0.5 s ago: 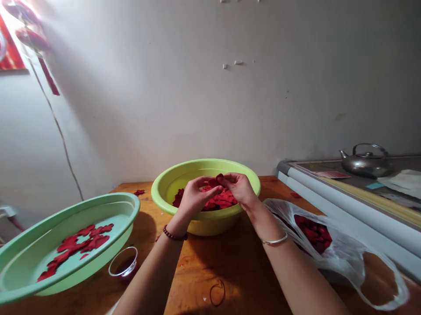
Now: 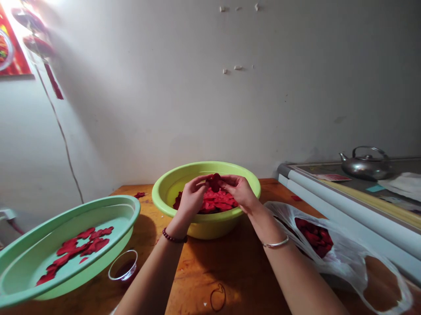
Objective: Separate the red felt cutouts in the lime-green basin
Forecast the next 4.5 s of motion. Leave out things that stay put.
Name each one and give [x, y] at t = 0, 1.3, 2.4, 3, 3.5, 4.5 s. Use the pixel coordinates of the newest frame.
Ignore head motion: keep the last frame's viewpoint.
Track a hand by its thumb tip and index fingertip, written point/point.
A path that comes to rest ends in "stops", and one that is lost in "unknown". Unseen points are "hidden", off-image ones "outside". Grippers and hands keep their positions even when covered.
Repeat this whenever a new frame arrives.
left hand: [214, 184]/[215, 178] [212, 180]/[207, 169] [213, 181]/[209, 173] [219, 184]/[217, 184] [220, 186]/[220, 185] [222, 186]/[222, 188]
right hand: [216, 184]/[216, 181] [219, 185]/[218, 179] [219, 183]/[221, 179] [222, 181]/[229, 180] [221, 182]/[228, 182] [221, 182]/[231, 181]

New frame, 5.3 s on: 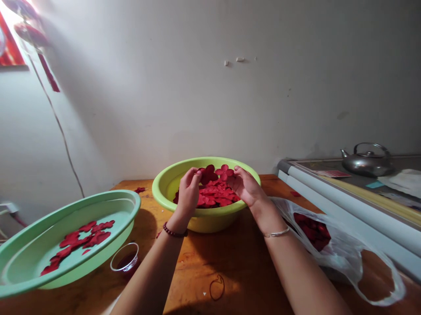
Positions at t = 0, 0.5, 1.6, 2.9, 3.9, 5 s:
stack of red felt flower cutouts: [216, 173] [219, 178] [212, 175] [218, 179] [224, 174] [230, 167]
left hand: [204, 171]/[205, 175] [216, 177]/[218, 181] [213, 173]/[210, 172] [221, 182]/[216, 183] [215, 175]/[209, 183] [211, 172]/[208, 173]
right hand: [231, 169]/[237, 171] [227, 171]/[230, 171] [228, 173]/[227, 168] [218, 176]/[218, 180] [217, 175]/[217, 174] [226, 169]/[227, 163]

